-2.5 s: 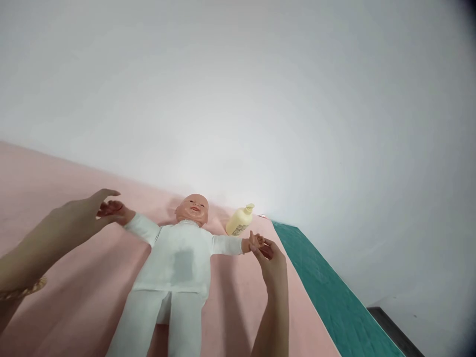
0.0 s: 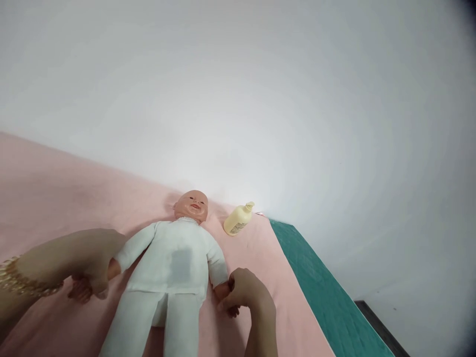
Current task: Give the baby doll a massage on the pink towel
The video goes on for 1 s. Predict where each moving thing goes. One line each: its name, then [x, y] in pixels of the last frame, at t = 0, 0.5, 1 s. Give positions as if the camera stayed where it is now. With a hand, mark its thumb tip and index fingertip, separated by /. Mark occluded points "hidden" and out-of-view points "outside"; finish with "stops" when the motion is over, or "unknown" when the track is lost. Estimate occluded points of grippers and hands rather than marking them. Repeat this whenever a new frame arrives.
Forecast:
right hand: [229, 311]/[233, 307] [248, 286]/[244, 268] [245, 225]/[250, 219]

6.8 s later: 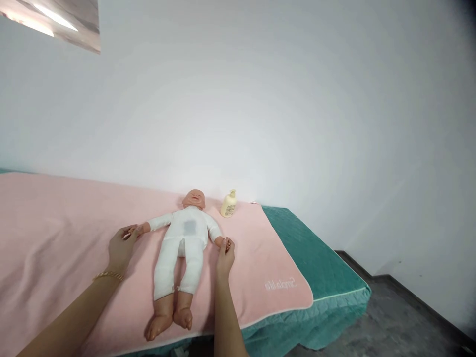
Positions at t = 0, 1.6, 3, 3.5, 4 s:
left hand: [141, 227]/[138, 228] [135, 217]/[136, 211] [137, 215]/[139, 216] [138, 217]/[136, 215] unknown
right hand: [226, 239]/[225, 238] [223, 217]/[223, 216] [231, 234]/[227, 238] stops

